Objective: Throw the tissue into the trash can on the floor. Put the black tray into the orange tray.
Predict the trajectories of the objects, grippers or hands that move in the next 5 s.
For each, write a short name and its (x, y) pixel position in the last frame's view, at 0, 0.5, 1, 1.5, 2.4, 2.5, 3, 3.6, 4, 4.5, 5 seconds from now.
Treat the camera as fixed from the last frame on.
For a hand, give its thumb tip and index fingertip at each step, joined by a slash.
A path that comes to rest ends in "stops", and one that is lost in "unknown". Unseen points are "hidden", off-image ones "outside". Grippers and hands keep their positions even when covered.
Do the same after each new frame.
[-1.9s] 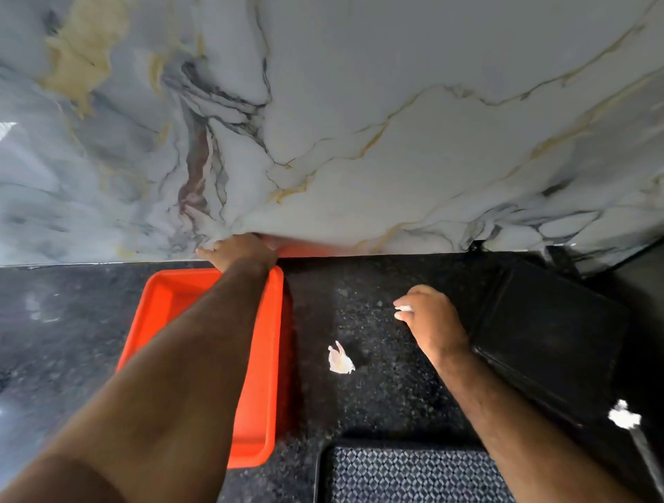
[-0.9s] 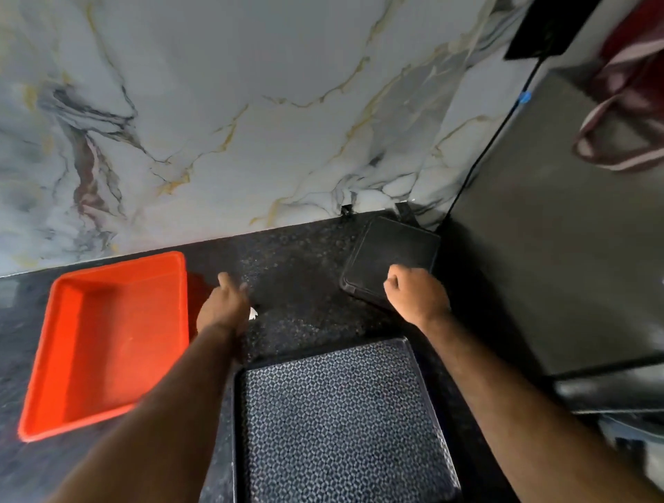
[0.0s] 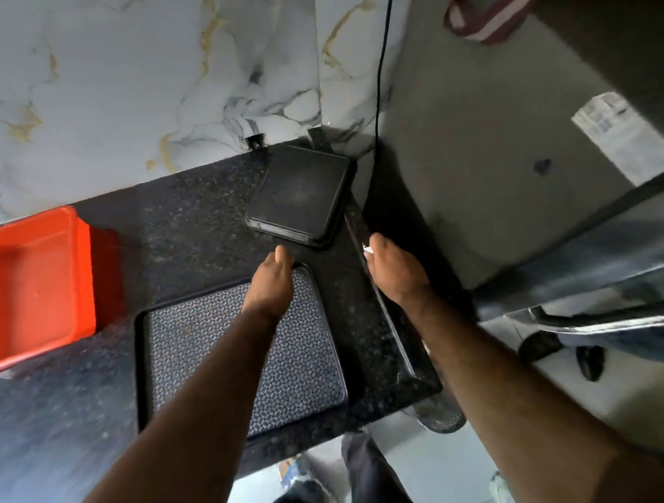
orange plastic tray: (26, 285) (26, 285) (26, 285) (26, 285) (26, 285) (26, 285) (26, 285) (26, 285) (26, 285) (15, 293) (52, 259)
left hand: (290, 258)/(289, 270) (487, 396)/(497, 388) (452, 420)/(458, 425) (440, 404)/(439, 402) (463, 413)/(429, 343) (402, 402)/(363, 333) (187, 376)/(134, 341) (143, 434)/(133, 426) (55, 403)/(48, 430) outside/(33, 361) outside
right hand: (369, 252)/(376, 251) (503, 415)/(493, 423) unknown

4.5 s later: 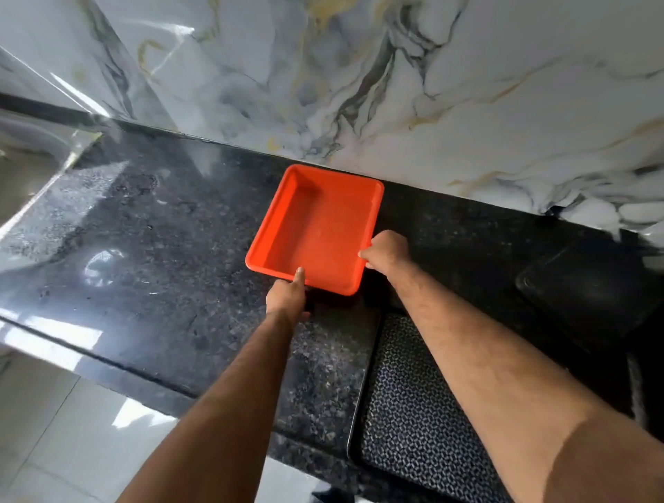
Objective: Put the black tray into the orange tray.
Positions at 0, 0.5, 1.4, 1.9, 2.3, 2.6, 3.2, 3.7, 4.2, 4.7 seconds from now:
orange plastic tray: (317, 228) (365, 224) (466, 423) stops
small black tray: (589, 290) (589, 290) (589, 290) (589, 290) (586, 289) (604, 262) (566, 326) (476, 421) (472, 425) (472, 429)
left hand: (301, 269)/(305, 288) (318, 258)/(305, 257) (397, 389)/(391, 372) (579, 334)/(544, 312) (579, 314)/(569, 320) (563, 277)/(568, 292) (483, 335)/(485, 319) (409, 401)/(406, 381) (421, 417)/(411, 400) (433, 452)/(396, 404)
right hand: (356, 257)/(366, 254) (420, 244)/(439, 236) (550, 487)/outside outside (653, 261)/(654, 286) outside outside outside/(583, 470) (520, 500)/(537, 500) outside

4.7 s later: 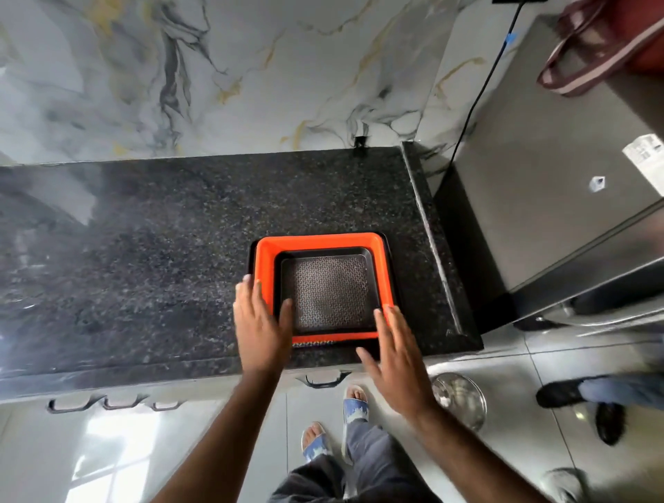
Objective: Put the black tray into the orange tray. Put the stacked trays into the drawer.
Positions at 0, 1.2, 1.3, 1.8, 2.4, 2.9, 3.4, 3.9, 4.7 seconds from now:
orange plastic tray: (324, 287) (324, 287) (324, 287) (324, 287) (324, 287) (324, 287) (322, 287) (329, 304) (361, 467)
large black patterned tray: (323, 291) (323, 291) (323, 291) (323, 291) (323, 291) (323, 291) (321, 289) (328, 307) (362, 468)
small black tray: (327, 291) (327, 291) (327, 291) (327, 291) (327, 291) (327, 291) (327, 292) (334, 309) (366, 467)
wire basket drawer with beige front: (324, 375) (322, 365) (323, 374) (343, 487) outside stops
left hand: (286, 302)/(254, 284) (334, 425)/(322, 384) (337, 443)/(324, 398) outside outside (256, 412)/(232, 388) (250, 320)/(247, 319) (248, 344)/(245, 332) outside
right hand: (360, 344)/(381, 310) (381, 405)/(411, 348) (382, 409)/(411, 348) outside/(418, 455) outside (412, 398)/(437, 363) (394, 293)/(400, 294) (413, 309)/(421, 296) (441, 469)/(445, 458)

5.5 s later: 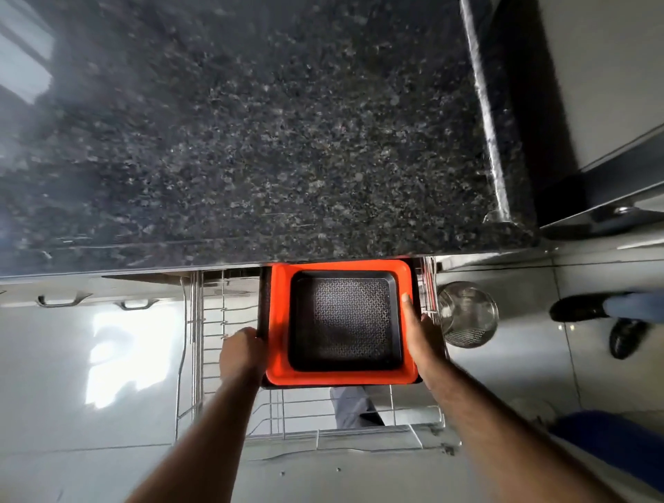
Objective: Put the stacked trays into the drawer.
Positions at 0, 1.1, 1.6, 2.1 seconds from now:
orange plastic tray: (342, 323) (344, 361) hidden hidden
large black patterned tray: (340, 325) (342, 367) hidden hidden
small black tray: (345, 320) (347, 364) hidden hidden
wire basket drawer with beige front: (316, 467) (332, 462) (319, 377) (306, 292)
left hand: (260, 342)/(261, 351) outside unknown
right hand: (407, 294)/(409, 329) outside/(541, 486) unknown

